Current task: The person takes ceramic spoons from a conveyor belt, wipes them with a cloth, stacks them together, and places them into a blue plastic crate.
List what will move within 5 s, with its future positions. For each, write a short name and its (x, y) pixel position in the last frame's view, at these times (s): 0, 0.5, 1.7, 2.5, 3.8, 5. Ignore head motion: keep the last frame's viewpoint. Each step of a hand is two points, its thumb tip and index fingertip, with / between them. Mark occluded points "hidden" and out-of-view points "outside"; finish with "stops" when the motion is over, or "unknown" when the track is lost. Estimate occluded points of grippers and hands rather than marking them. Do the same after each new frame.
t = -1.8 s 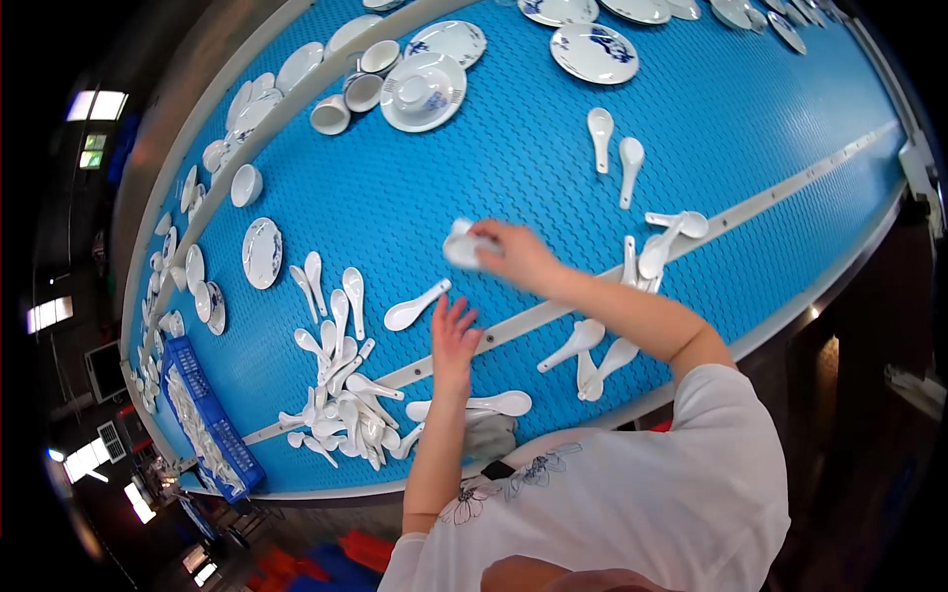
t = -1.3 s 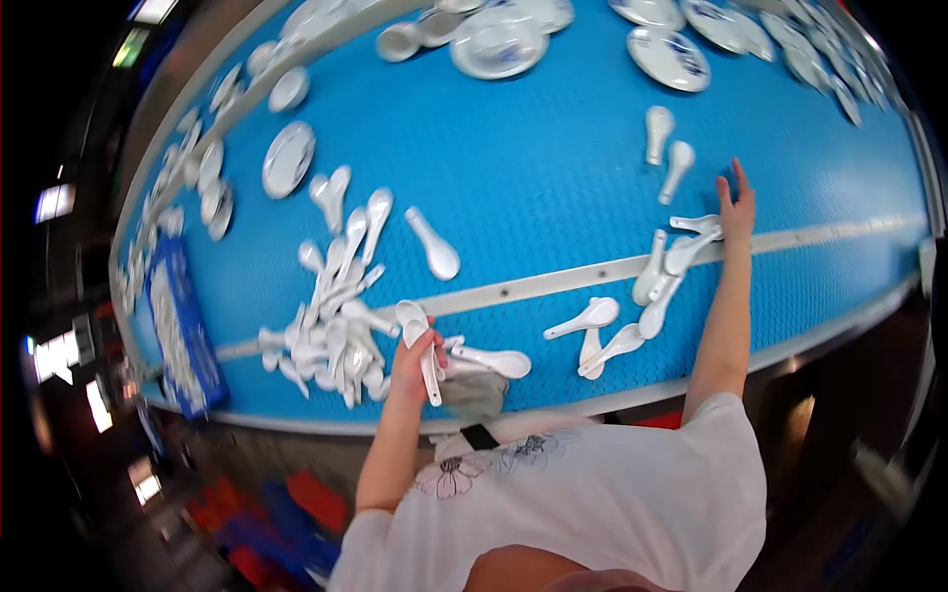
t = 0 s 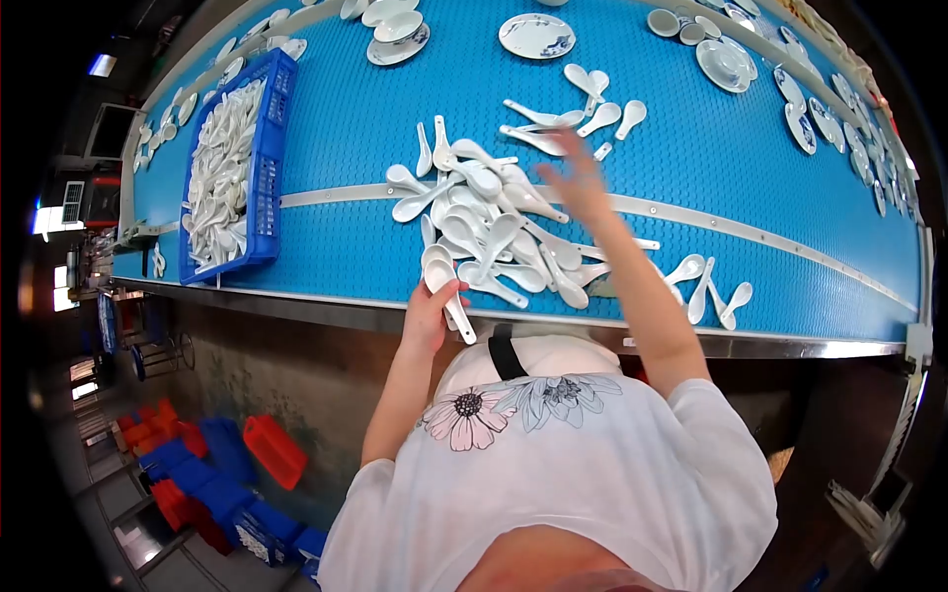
green-grey cloth: (657, 287) (657, 287) (657, 287) (657, 287) (657, 287) (547, 263)
small stack of white spoons: (444, 286) (432, 272) (435, 231) hidden hidden hidden
stack of white spoons: hidden hidden hidden hidden (431, 274) (401, 249)
left hand: (455, 281)/(454, 269) (440, 268)/(442, 257) (425, 223)/(436, 215) (335, 185)/(332, 172) (419, 242)/(445, 243) (396, 230)/(399, 225)
right hand: (547, 170)/(556, 142) (680, 271)/(706, 261) (476, 203)/(474, 177) (683, 298)/(690, 297) (481, 287)/(470, 247) (545, 235)/(518, 233)

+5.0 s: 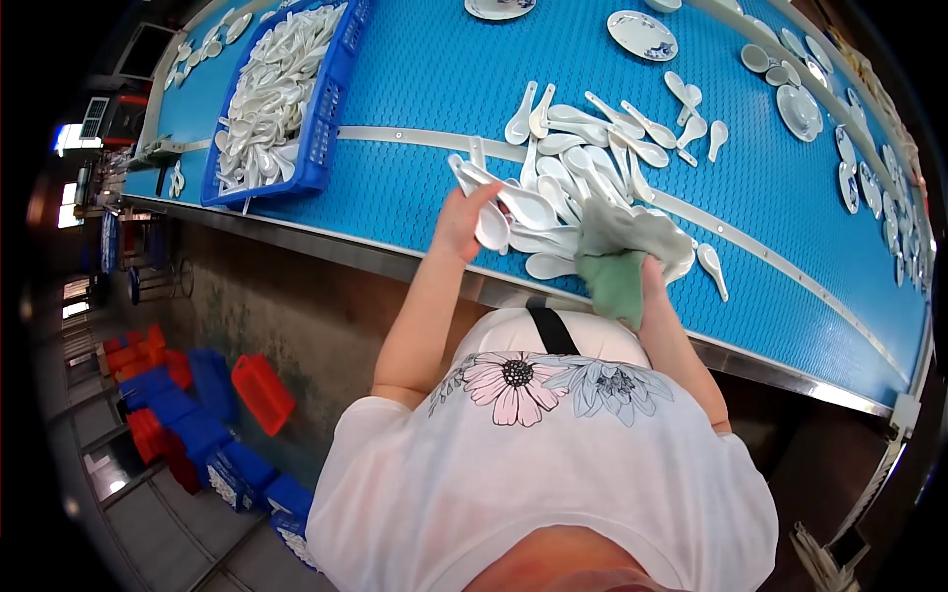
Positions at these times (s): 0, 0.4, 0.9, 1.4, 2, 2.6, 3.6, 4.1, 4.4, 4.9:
green-grey cloth: (625, 255) (578, 253) (741, 268) (721, 263) (677, 229) (674, 155) (636, 244) (754, 316) stops
stack of white spoons: (496, 207) (541, 245) (518, 227) (567, 263) (580, 264) (573, 241) (594, 255) (518, 234) (561, 295) (563, 293)
white ceramic spoon: (711, 266) (711, 266) (711, 266) (711, 266) (711, 266) (711, 266) (711, 266) (711, 266) (711, 266) (725, 230)
white ceramic spoon: hidden hidden hidden hidden hidden hidden (721, 275) (721, 275) (713, 266) (738, 256)
left hand: (497, 185)/(498, 181) (560, 219)/(563, 212) (524, 197)/(529, 205) (574, 278)/(577, 254) (572, 277)/(576, 263) (577, 254)/(573, 239) (605, 218)/(603, 200) (508, 199)/(521, 202) (569, 259)/(578, 263) (579, 281)/(581, 274)
right hand: (642, 229)/(612, 220) (577, 257)/(568, 238) (735, 270)/(744, 250) (726, 269)/(727, 257) (661, 234)/(667, 206) (679, 171)/(678, 145) (622, 240)/(620, 225) (748, 298)/(768, 273) (705, 266)/(712, 259) (732, 260)/(741, 242)

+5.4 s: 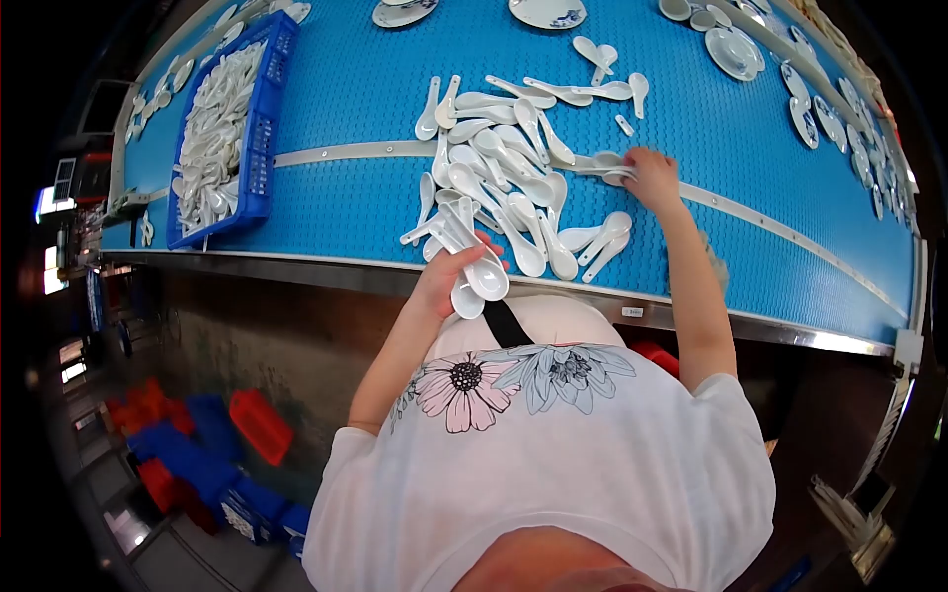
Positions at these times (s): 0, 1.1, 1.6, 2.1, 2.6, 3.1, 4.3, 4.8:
stack of white spoons: (472, 269) (445, 254) (460, 256) (470, 258) (494, 259) (489, 258) (497, 246) (477, 239)
white ceramic spoon: hidden (525, 250) (525, 250) (560, 237) (506, 263) hidden hidden hidden
white ceramic spoon: hidden hidden (645, 199) (645, 199) (645, 199) (667, 192) hidden hidden
white ceramic spoon: hidden hidden hidden (637, 242) (637, 242) (637, 242) (590, 221) hidden
white ceramic spoon: hidden hidden (592, 210) (609, 208) (609, 208) (609, 208) (609, 208) (561, 180)
left hand: (481, 247)/(485, 238) (424, 228)/(451, 216) (439, 225)/(467, 213) (449, 225)/(476, 214) (479, 239)/(515, 216) (477, 242)/(504, 217) (494, 237)/(514, 218) (474, 237)/(499, 213)
right hand: (626, 177)/(630, 161) (565, 260)/(569, 234) (608, 226)/(609, 212) (563, 254)/(577, 238) (524, 267)/(526, 248) (669, 197)/(679, 189) (608, 221)/(581, 214) (573, 208)/(576, 176)

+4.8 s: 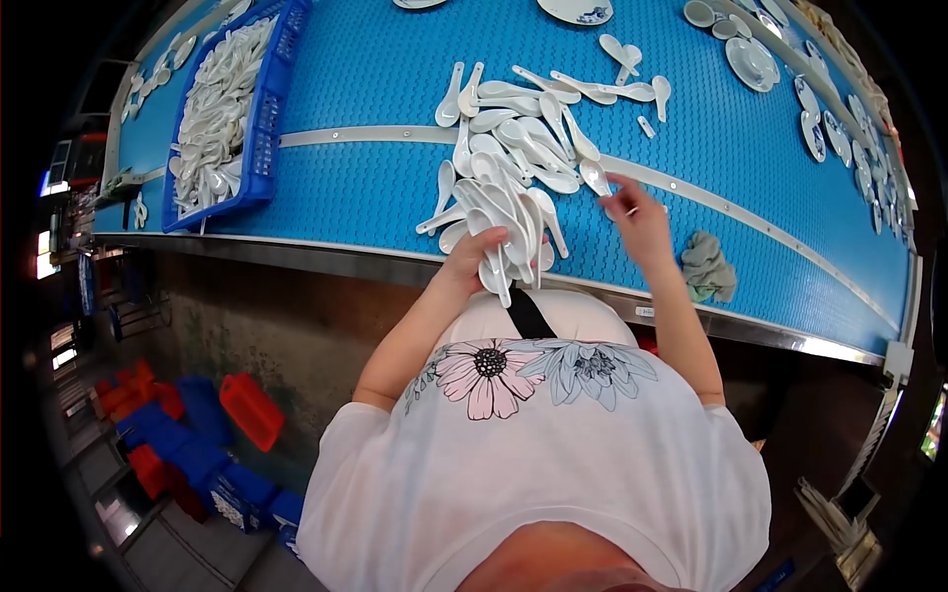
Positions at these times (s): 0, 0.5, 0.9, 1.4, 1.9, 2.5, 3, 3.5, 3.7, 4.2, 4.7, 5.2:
green-grey cloth: (707, 268) (707, 268) (707, 268) (707, 268) (707, 268) (684, 243) (671, 217) (678, 243) (707, 296) (730, 295) (682, 276) (704, 252)
stack of white spoons: (507, 234) (512, 228) (506, 237) (374, 175) hidden hidden hidden hidden hidden hidden hidden hidden
stack of white spoons: hidden hidden hidden hidden hidden hidden hidden (700, 223) (695, 261) (664, 223) (632, 214) (641, 228)
white ceramic spoon: (597, 181) (618, 227) hidden hidden hidden hidden hidden hidden hidden hidden hidden hidden
left hand: (506, 232)/(528, 208) (512, 223)/(532, 202) (508, 223)/(525, 220) (353, 166)/(379, 146) (221, 45)/(242, 54) (537, 149)/(542, 134) (566, 132)/(568, 125) (668, 234)/(668, 222) (672, 259)/(676, 250) (637, 227)/(642, 224) (603, 222)/(609, 214) (616, 227)/(623, 227)
right hand: (603, 208)/(607, 177) (624, 240)/(619, 226) (524, 248)/(526, 221) (558, 224)/(554, 205) (597, 220)/(596, 208) (682, 223)/(690, 215) (642, 193)/(654, 179) (685, 238)/(693, 228) (718, 279)/(723, 281) (736, 269)/(745, 261) (709, 247)/(710, 241) (723, 244)/(705, 224)

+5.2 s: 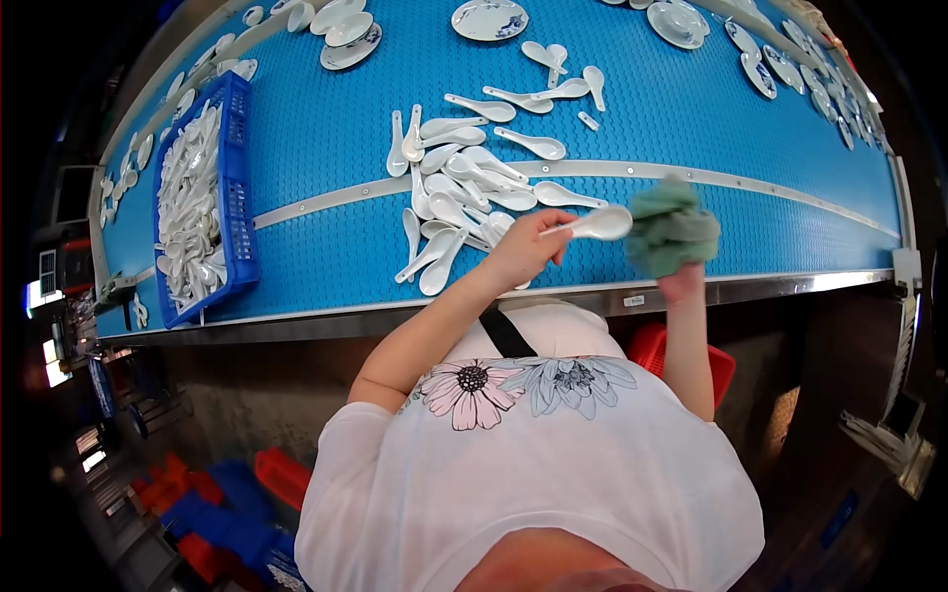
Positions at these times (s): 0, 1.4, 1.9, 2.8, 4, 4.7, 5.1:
green-grey cloth: (671, 228) (550, 105) (567, 125) (547, 174) (682, 207) stops
stack of white spoons: (597, 225) (454, 236) (405, 220) (490, 184) (500, 226) (465, 258) (487, 235)
white ceramic spoon: (563, 195) (563, 195) (563, 195) (563, 195) (563, 195) (613, 250) (534, 174)
white ceramic spoon: (535, 145) (535, 145) (535, 145) (535, 145) (535, 145) (596, 228) (523, 168)
white ceramic spoon: hidden hidden hidden hidden (535, 186) (535, 186) (543, 214)
white ceramic spoon: hidden hidden hidden hidden (566, 181) (632, 173) (632, 173)
left hand: (571, 231)/(580, 229) (469, 248)/(456, 228) (427, 221)/(413, 222) (517, 149)/(503, 151) (520, 171)/(517, 176) (484, 239)/(481, 245) (504, 246)/(487, 248)
right hand: (687, 215)/(664, 199) (542, 113)/(546, 94) (556, 108)/(562, 94) (545, 185)/(535, 167) (592, 182)/(588, 161) (615, 246)/(609, 218) (535, 185)/(547, 173)

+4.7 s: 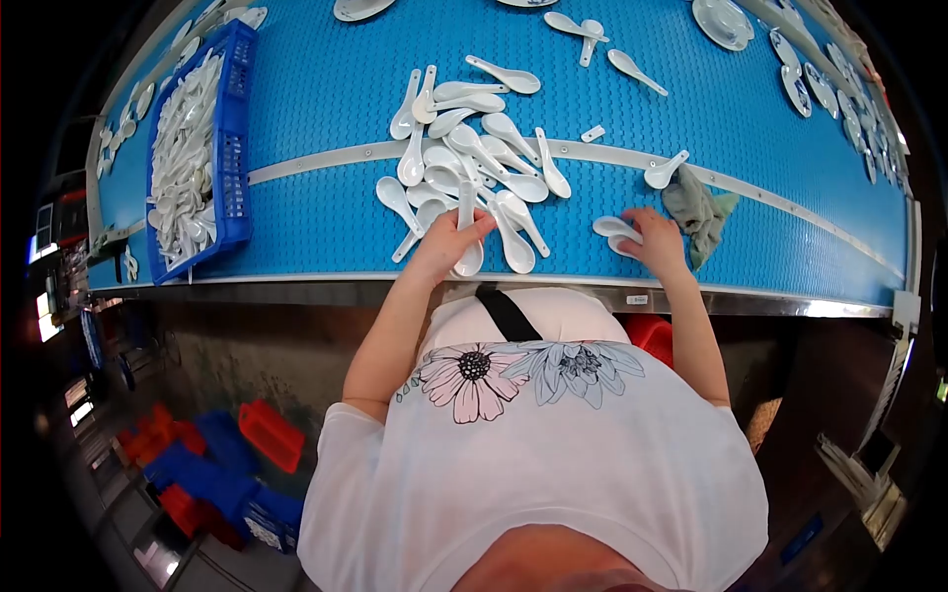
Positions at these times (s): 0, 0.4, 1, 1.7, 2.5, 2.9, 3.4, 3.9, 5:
green-grey cloth: (699, 213) (699, 213) (699, 213) (699, 213) (699, 213) (699, 213) (699, 213) (699, 213) (702, 188)
stack of white spoons: (468, 237) (494, 213) (456, 213) (457, 204) (463, 162) (463, 165) (456, 172) (295, 175) hidden
white ceramic spoon: (624, 244) (546, 159) (573, 203) hidden hidden hidden hidden hidden hidden
white ceramic spoon: (615, 228) (544, 153) (572, 184) hidden hidden hidden hidden hidden hidden
white ceramic spoon: (552, 169) (558, 201) (580, 155) hidden hidden hidden hidden hidden hidden
white ceramic spoon: (633, 70) (633, 70) (633, 70) (623, 62) (538, 50) hidden hidden hidden hidden
white ceramic spoon: (567, 25) (567, 25) (567, 25) (567, 25) (544, 52) hidden hidden hidden hidden
white ceramic spoon: (591, 37) (591, 37) (591, 37) (591, 37) (591, 37) (588, 35) (536, 101) hidden hidden
left hand: (491, 219)/(487, 224) (511, 228)/(493, 226) (481, 218)/(470, 207) (461, 211)/(474, 188) (470, 163)/(480, 155) (465, 152)/(472, 139) (454, 162)/(464, 138) (281, 166)/(291, 151) (424, 125)/(410, 112)
right hand: (627, 242)/(626, 212) (553, 167)/(566, 155) (574, 181)/(583, 171) (630, 63)/(640, 54) (537, 46)/(542, 32) (570, 29)/(585, 12) (536, 98)/(530, 90) (525, 142)/(523, 131) (743, 189)/(723, 166)

